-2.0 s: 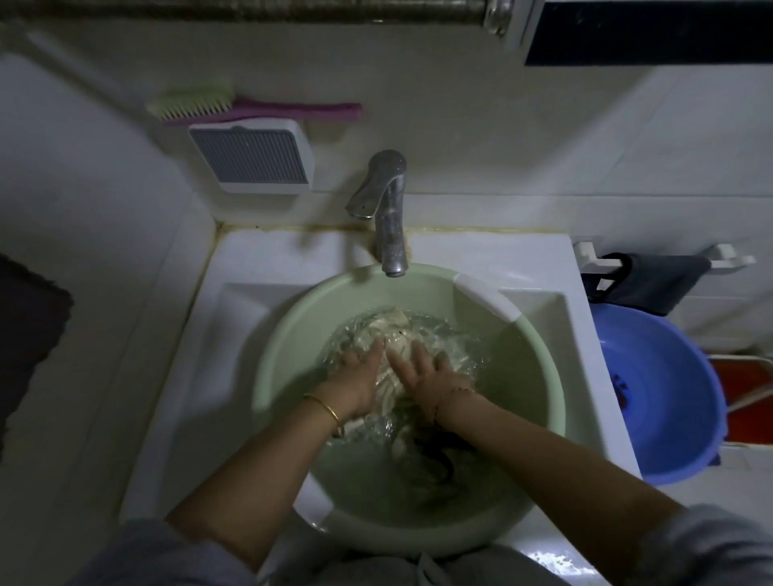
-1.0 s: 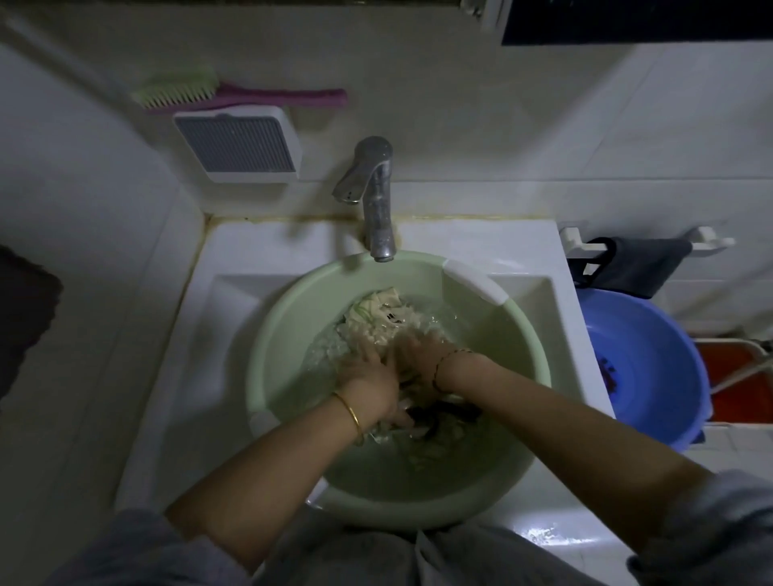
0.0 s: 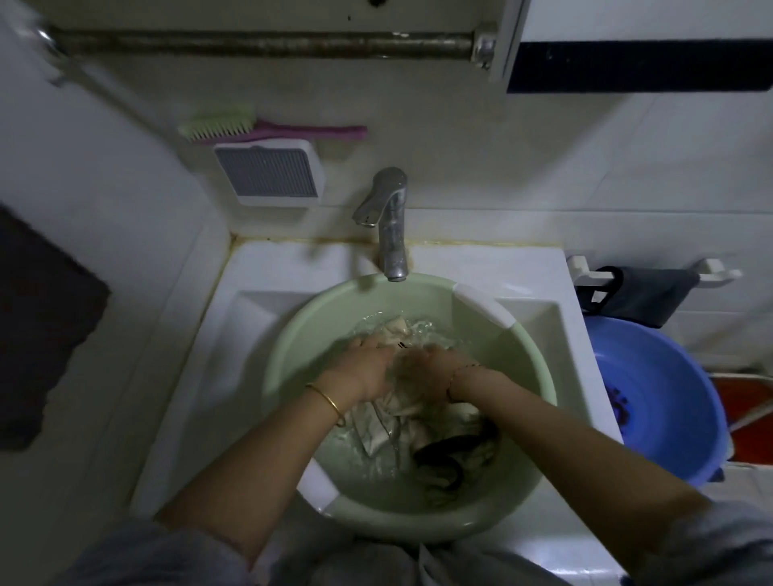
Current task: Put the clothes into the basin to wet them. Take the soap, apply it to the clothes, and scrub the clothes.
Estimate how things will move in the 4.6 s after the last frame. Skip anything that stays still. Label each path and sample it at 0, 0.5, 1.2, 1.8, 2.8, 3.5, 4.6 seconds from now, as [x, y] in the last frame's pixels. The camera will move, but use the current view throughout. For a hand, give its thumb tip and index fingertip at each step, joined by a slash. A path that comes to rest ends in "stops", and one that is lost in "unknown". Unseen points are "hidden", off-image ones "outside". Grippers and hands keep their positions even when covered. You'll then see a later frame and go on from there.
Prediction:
red soap dish: hidden outside outside outside outside [267, 178] [504, 259]
white soap bar: hidden hidden outside outside hidden [265, 155] [503, 254]
left hand: [394, 382]/[395, 341] [371, 382]/[386, 353] [353, 355]/[355, 332] outside outside [262, 185]/[274, 176] [404, 346]/[403, 338]
right hand: [420, 384]/[410, 357] [419, 381]/[409, 378] [407, 370]/[401, 367] [336, 260]/[323, 262] [334, 288]/[321, 290] [377, 221]/[362, 241] [499, 261]/[496, 267]

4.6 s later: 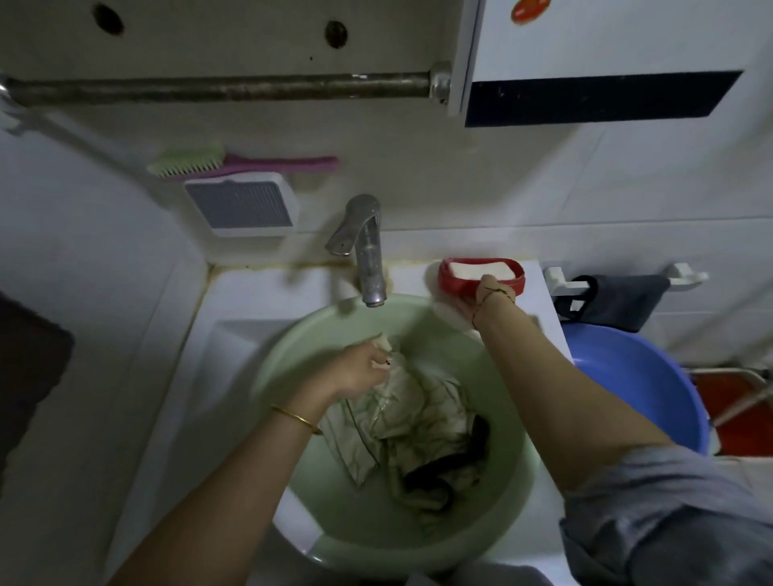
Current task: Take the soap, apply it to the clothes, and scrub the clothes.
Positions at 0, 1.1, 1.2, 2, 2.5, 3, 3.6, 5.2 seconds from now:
cream garment with dark trim: [405, 429] [414, 412] [415, 418] [398, 421] [387, 426] [368, 425] [384, 417] [373, 411]
white soap bar: [481, 271] [463, 272] [464, 271] [447, 348] [425, 399] [429, 410] [437, 354] [370, 339]
left hand: [387, 370]/[387, 361] [435, 428]/[420, 384] [431, 435]/[419, 386] [388, 406]/[376, 390] [379, 427]/[372, 414] [348, 324]/[339, 329] [348, 317]/[379, 330] [353, 342]/[387, 343]
right hand: [477, 278]/[475, 284] [474, 281]/[468, 261] [475, 276]/[469, 260] [439, 357]/[434, 330] [409, 414]/[403, 398] [399, 420]/[398, 407] [413, 366]/[376, 339] [368, 342]/[373, 323]

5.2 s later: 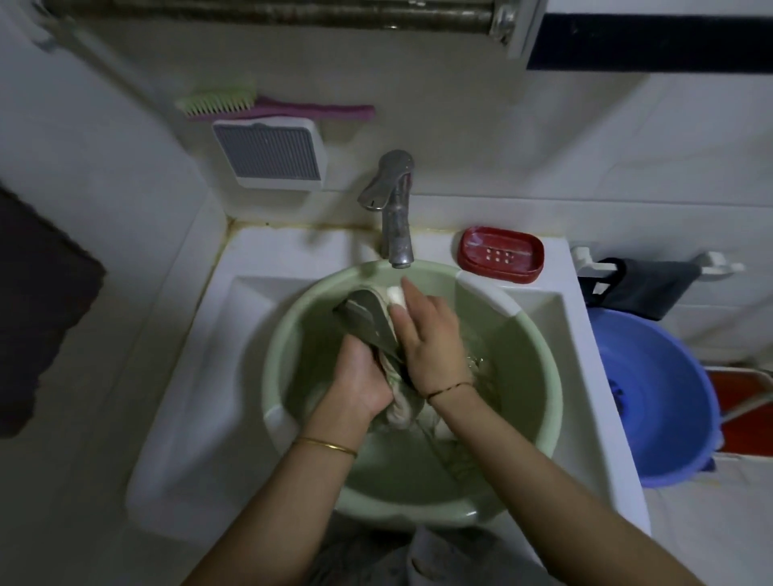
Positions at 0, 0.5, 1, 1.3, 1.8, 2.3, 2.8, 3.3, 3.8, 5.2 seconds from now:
cream garment with dark trim: [399, 369] [399, 381] [412, 364] [424, 383] [420, 398] [427, 392] [412, 382] [408, 374] [419, 383] [428, 393]
white soap bar: [396, 300] [368, 345] [404, 366] [425, 378] [418, 372] [425, 389] [393, 359] [390, 363] [395, 364] [414, 372]
left hand: [378, 301]/[414, 304] [355, 293]/[378, 311] [393, 288]/[385, 297] [408, 299]/[430, 312] [398, 312]/[418, 316] [420, 317]/[431, 320] [398, 307]/[420, 313] [392, 309]/[409, 315] [398, 308]/[422, 316] [412, 307]/[434, 312]
right hand: [395, 301]/[398, 284] [398, 368]/[383, 324] [394, 359]/[407, 348] [420, 286]/[416, 325] [409, 297]/[414, 329] [414, 307]/[418, 331] [400, 316]/[406, 330] [396, 328]/[401, 351] [396, 294]/[400, 320] [418, 301]/[414, 330]

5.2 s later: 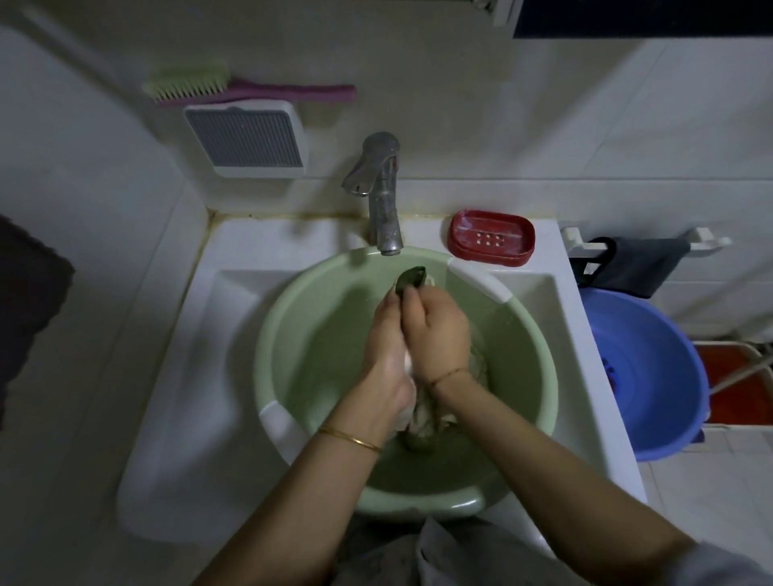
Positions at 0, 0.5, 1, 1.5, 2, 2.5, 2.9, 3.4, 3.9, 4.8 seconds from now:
cream garment with dark trim: [423, 381] [419, 383] [425, 384] [423, 375] [424, 386] [416, 371] [417, 371] [424, 380] [416, 382] [415, 336]
white soap bar: [407, 360] [397, 334] [400, 363] [405, 351] [394, 358] [380, 348] [389, 347] [402, 345] [391, 356] [360, 316]
left hand: [402, 294]/[425, 298] [386, 296]/[399, 281] [400, 289]/[429, 296] [389, 277]/[416, 269] [378, 281]/[420, 287] [362, 272]/[408, 274] [372, 271]/[417, 283] [391, 268]/[430, 284] [398, 260]/[437, 291] [396, 264]/[384, 224]
right hand: [409, 288]/[406, 318] [405, 310]/[408, 338] [401, 282]/[402, 316] [414, 297]/[412, 330] [394, 287]/[397, 311] [393, 303]/[398, 331] [385, 316]/[392, 343] [417, 271]/[419, 300] [395, 298]/[397, 322] [432, 343]/[414, 300]

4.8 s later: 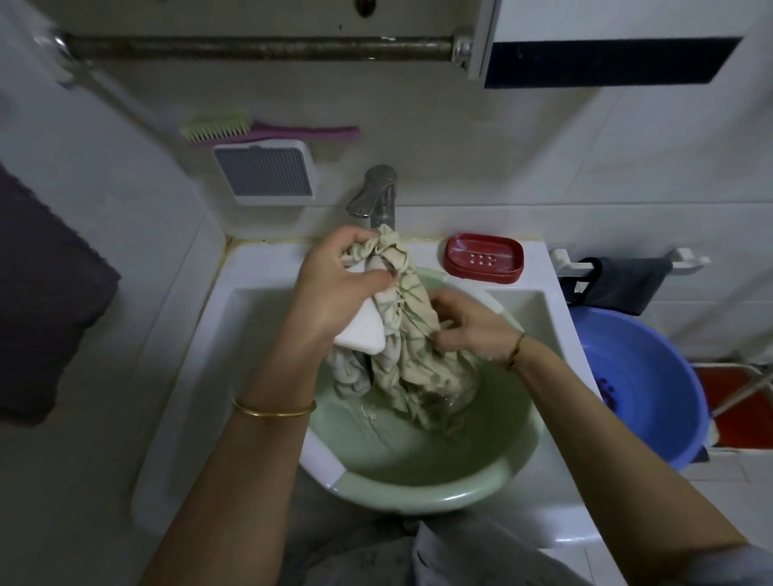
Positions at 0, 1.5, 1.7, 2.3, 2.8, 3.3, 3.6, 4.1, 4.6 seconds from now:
cream garment with dark trim: [411, 338] [419, 349] [407, 342] [423, 345] [417, 336] [426, 349] [426, 354] [419, 345] [424, 350]
white soap bar: [361, 317] [390, 324] [393, 326] [403, 334] [410, 295] [407, 338] [407, 343] [399, 340] hidden
left hand: [393, 272]/[381, 237] [377, 276]/[405, 276] [373, 281]/[406, 288] [394, 282]/[423, 288] [391, 284]/[419, 291] [403, 288]/[423, 292] [406, 295]/[426, 299] [398, 283]/[420, 285] [399, 285]/[420, 287]
right hand: [427, 347]/[411, 309] [397, 283]/[393, 284] [379, 316]/[384, 327] [410, 269]/[413, 288] [393, 312]/[399, 326] [422, 270]/[420, 285] [420, 261]/[422, 283] [410, 285]/[411, 297] [411, 279]/[410, 290]

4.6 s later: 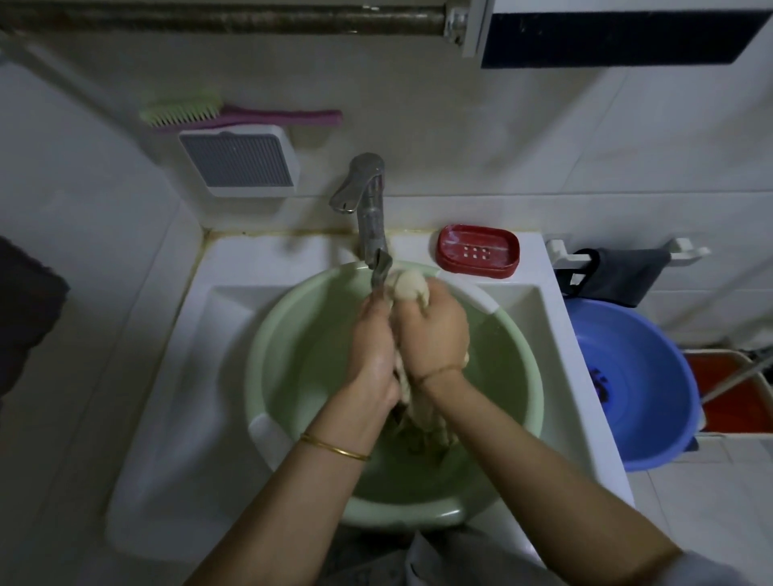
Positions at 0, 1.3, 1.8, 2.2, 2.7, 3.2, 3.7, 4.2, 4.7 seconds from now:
cream garment with dark trim: [414, 356] [410, 349] [419, 363] [431, 372] [422, 371] [421, 375] [419, 345] [413, 345] [428, 344]
white soap bar: hidden [409, 276] [413, 281] [417, 293] [425, 302] [439, 305] [485, 251] [483, 239] [483, 239]
left hand: [388, 286]/[410, 288] [390, 283]/[412, 281] [399, 290]/[420, 292] [413, 300]/[426, 302] [416, 272]/[411, 287] [432, 263]/[415, 294] [418, 263]/[398, 285] [420, 258]/[416, 280] [391, 302]/[389, 323]
right hand: [400, 281]/[399, 292] [403, 289]/[405, 304] [415, 292]/[415, 306] [430, 276]/[428, 289] [431, 315]/[439, 292] [437, 286]/[430, 282] [467, 248]/[468, 253] [457, 248]/[450, 237] [478, 228]/[476, 239]

